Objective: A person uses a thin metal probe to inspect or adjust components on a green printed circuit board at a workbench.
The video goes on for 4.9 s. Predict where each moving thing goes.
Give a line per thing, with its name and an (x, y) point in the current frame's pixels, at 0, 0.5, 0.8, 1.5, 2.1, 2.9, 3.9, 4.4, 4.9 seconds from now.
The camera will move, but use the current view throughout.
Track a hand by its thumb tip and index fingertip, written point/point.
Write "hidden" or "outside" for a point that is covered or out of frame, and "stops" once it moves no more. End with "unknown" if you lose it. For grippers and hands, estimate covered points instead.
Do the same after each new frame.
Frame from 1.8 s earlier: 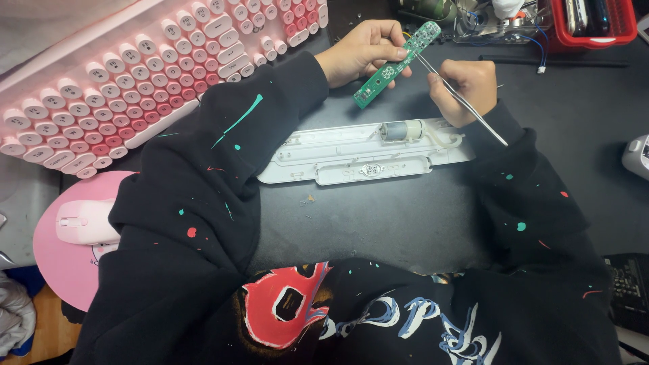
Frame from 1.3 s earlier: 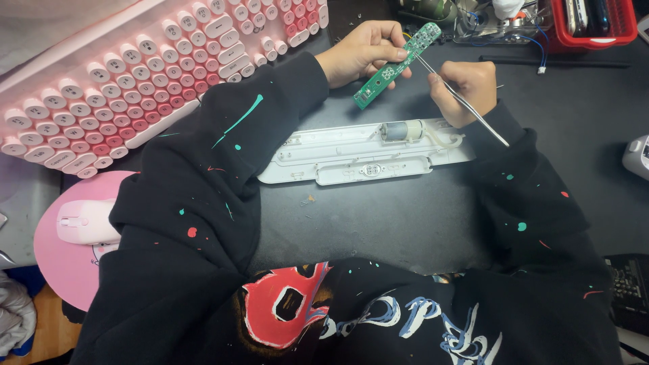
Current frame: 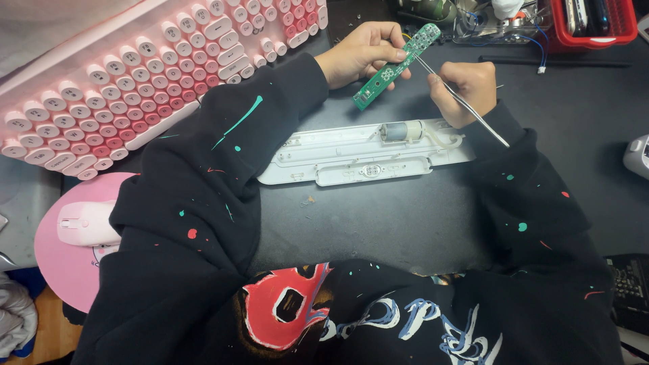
left hand: (408, 56)/(397, 51) (407, 58)/(406, 49) (407, 59)/(417, 42) (407, 64)/(426, 37) (404, 69)/(426, 41) (401, 68)/(419, 41) (403, 63)/(416, 41) stops

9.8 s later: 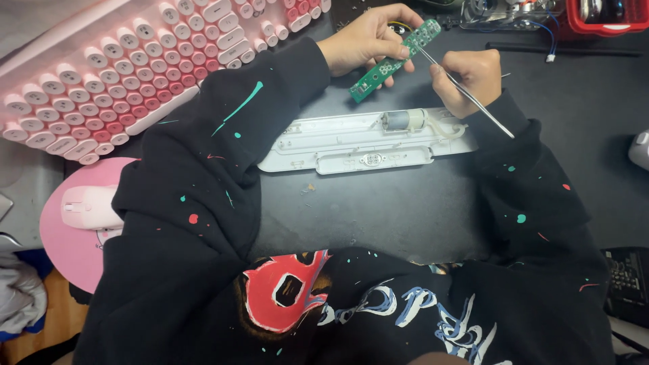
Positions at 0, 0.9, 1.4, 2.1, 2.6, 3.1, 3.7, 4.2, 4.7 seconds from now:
left hand: (410, 56)/(419, 31) (407, 63)/(431, 41) (407, 61)/(427, 39) (408, 56)/(419, 35) stops

